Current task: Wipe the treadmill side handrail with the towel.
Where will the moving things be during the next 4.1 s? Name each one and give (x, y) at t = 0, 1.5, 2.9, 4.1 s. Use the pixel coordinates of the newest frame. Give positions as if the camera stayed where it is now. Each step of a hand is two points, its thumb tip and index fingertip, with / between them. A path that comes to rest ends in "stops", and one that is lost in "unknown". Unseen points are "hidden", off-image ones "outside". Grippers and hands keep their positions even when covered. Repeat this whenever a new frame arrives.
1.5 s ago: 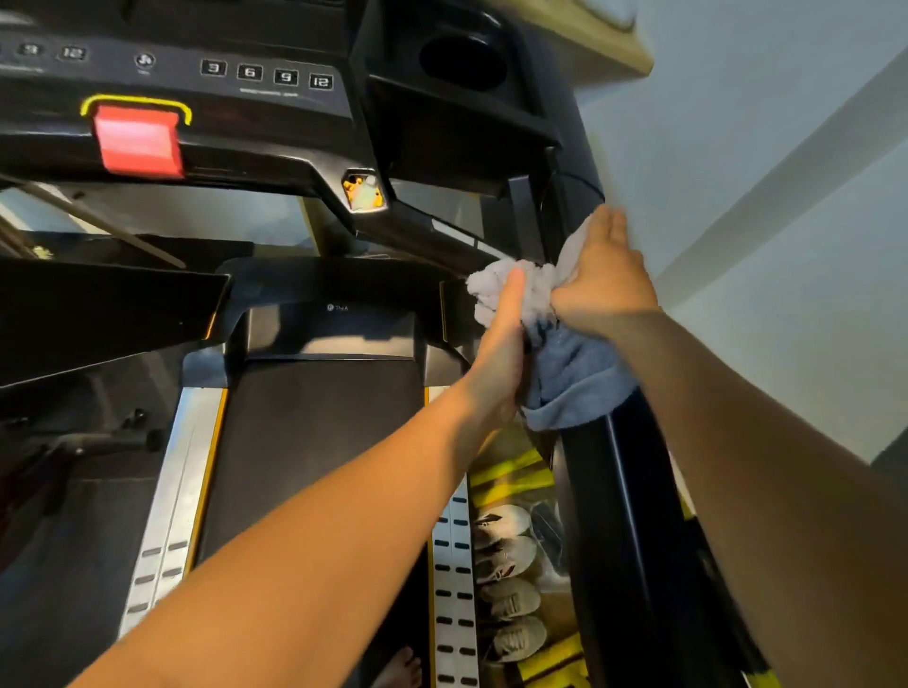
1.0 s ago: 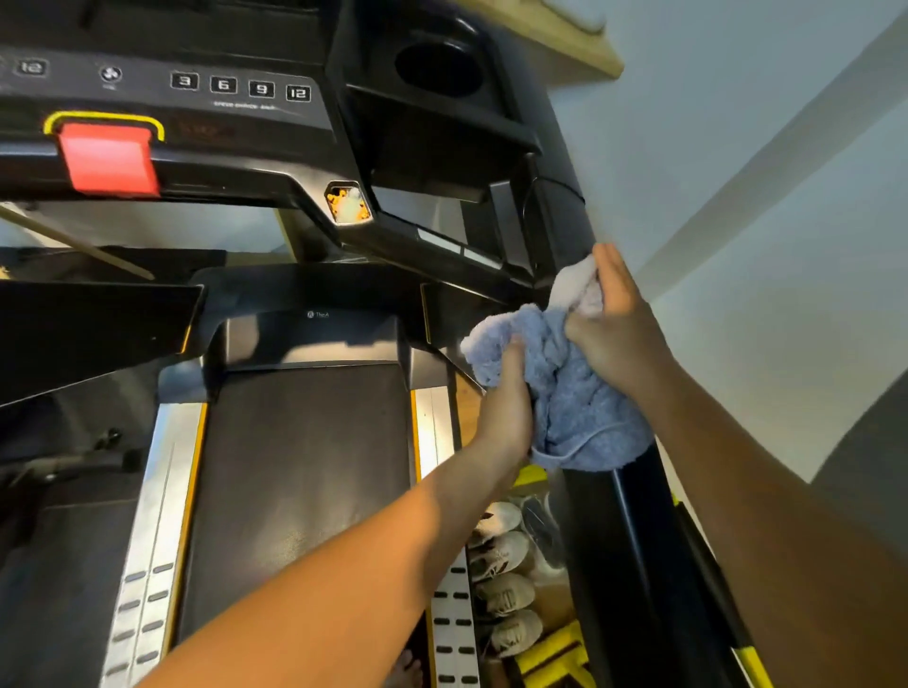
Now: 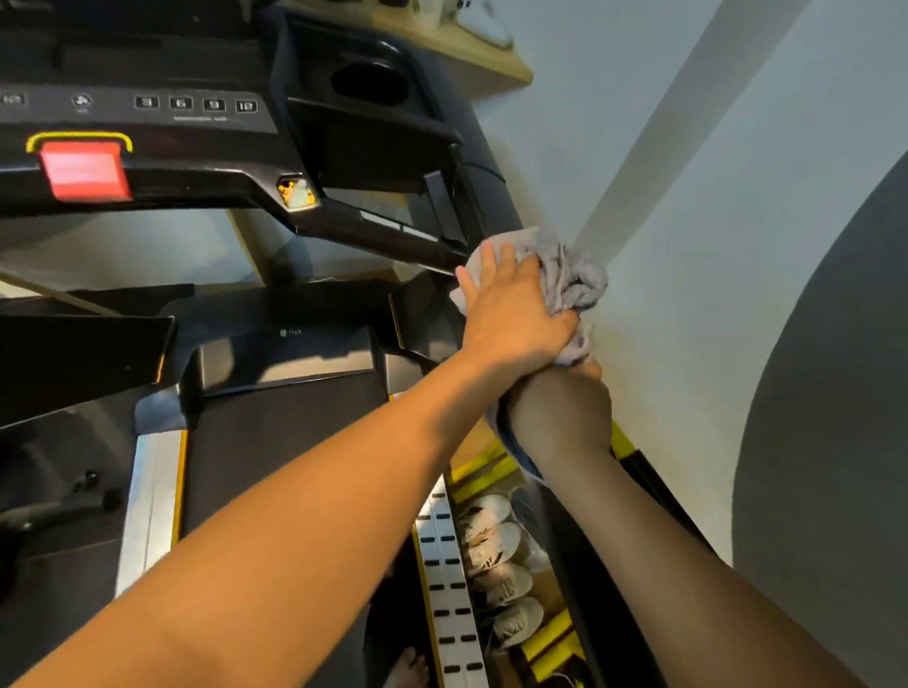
blue-gray towel: (550, 284) (420, 82) (387, 78) (378, 71)
left hand: (572, 308)/(537, 250) (418, 38)/(386, 60) (399, 97)/(382, 60) (375, 72)/(366, 22)
right hand: (516, 375)/(536, 365) (414, 90)/(430, 46) (346, 2)/(357, 46) (360, 47)/(369, 54)

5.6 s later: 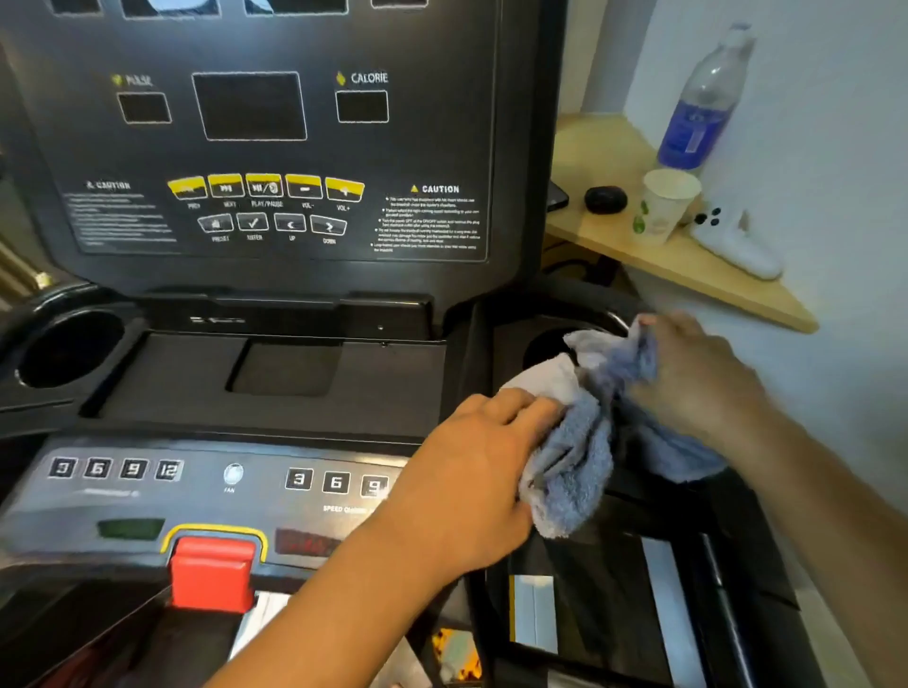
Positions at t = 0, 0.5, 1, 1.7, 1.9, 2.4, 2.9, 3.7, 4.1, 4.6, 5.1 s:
blue-gray towel: (596, 418) (539, 425) (540, 417) (543, 441) (551, 489) (614, 535) outside outside (502, 632) outside (678, 654)
left hand: (550, 485)/(568, 418) (538, 497)/(554, 418) (525, 441)/(547, 390) (524, 460)/(535, 403) (547, 492)/(539, 449) (547, 539)/(551, 495) outside/(563, 634) outside (503, 653)/(511, 611) outside outside
right hand: (623, 385)/(635, 337) (539, 349)/(533, 358) (627, 442)/(619, 448) (612, 492)/(605, 461) (556, 503)/(577, 464) (679, 576)/(713, 500) outside/(774, 676) outside/(638, 639) (498, 681)/(546, 595) outside (714, 583)/(751, 585)

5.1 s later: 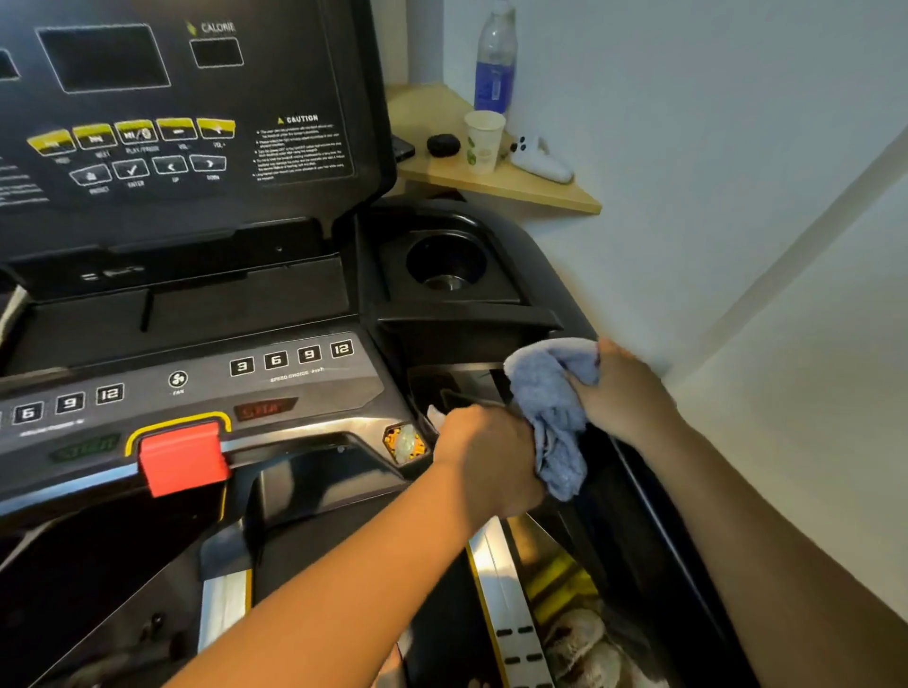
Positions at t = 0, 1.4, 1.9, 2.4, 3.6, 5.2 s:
blue-gray towel: (550, 409) (545, 440) (437, 400) (299, 275) outside outside
left hand: (543, 459)/(521, 446) (501, 485)/(501, 435) (444, 513)/(449, 461) (275, 401)/(263, 342) outside outside
right hand: (562, 361)/(585, 358) (588, 408)/(602, 392) (427, 320)/(423, 308) (310, 156)/(312, 162) outside unknown

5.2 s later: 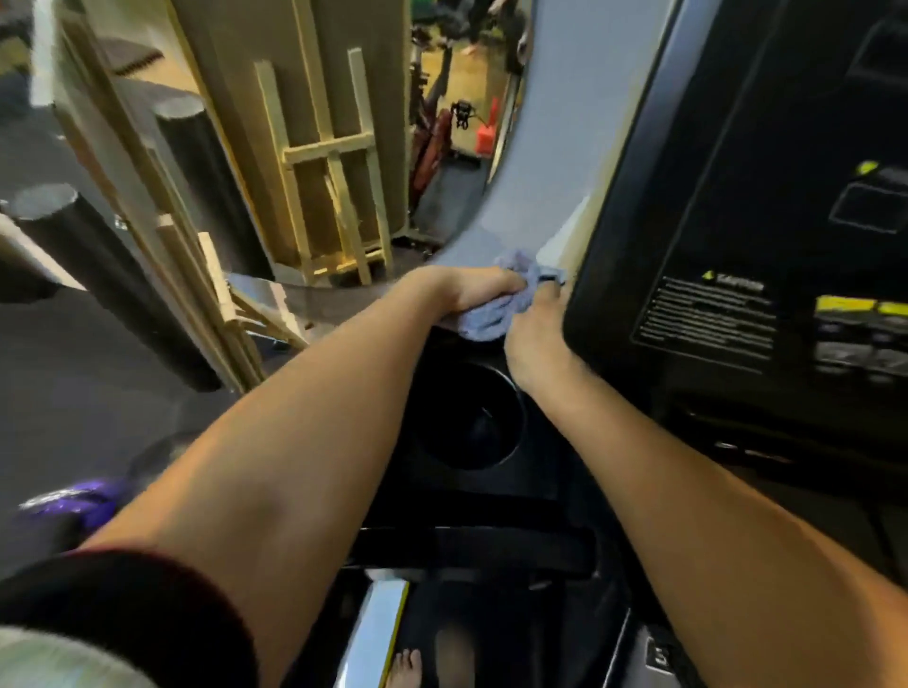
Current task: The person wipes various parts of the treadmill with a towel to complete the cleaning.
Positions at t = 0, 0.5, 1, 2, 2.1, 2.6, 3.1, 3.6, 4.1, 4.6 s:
blue-gray towel: (504, 301) (414, 309) (322, 387) (390, 367) (397, 371) (426, 352) (431, 347) (432, 346) (427, 352) (439, 365)
left hand: (515, 300)/(510, 315) (391, 364)/(417, 372) (353, 445)/(353, 439) (350, 372)/(356, 369) (348, 371)/(357, 364) (381, 331)/(370, 322) (389, 330)/(370, 321) (385, 326)/(368, 320) stops

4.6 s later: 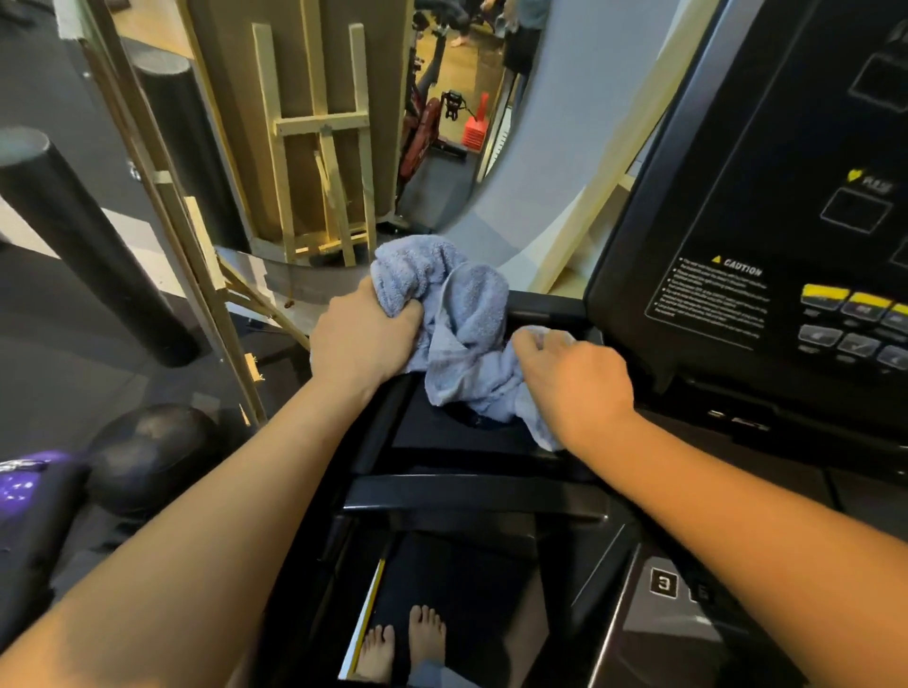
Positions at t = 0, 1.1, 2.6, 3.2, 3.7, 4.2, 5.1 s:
blue-gray towel: (461, 333) (447, 339) (378, 392) (274, 446) outside (436, 534) outside
left hand: (408, 296)/(387, 288) (410, 297)/(388, 289) (331, 434)/(350, 438) unknown
right hand: (572, 431)/(557, 371) (384, 491)/(453, 516) (359, 545)/(377, 479) (319, 417)/(333, 391) outside (560, 537)/(543, 495) (523, 603)/(545, 605)

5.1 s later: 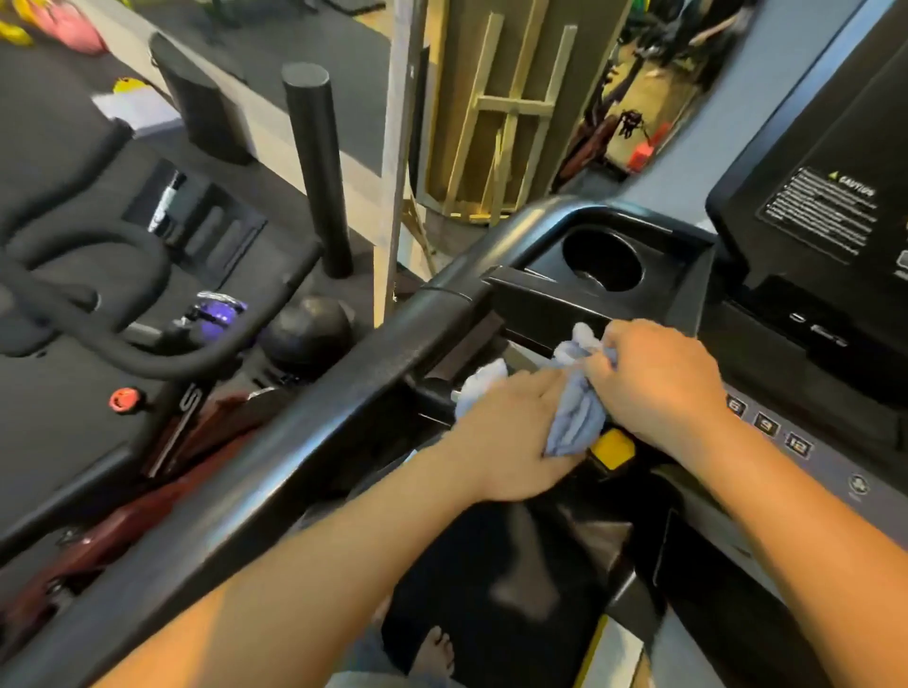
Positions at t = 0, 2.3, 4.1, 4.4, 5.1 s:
blue-gray towel: (567, 394) outside hidden outside outside
left hand: (583, 449)/(580, 414) outside unknown
right hand: (598, 342)/(611, 357) outside unknown

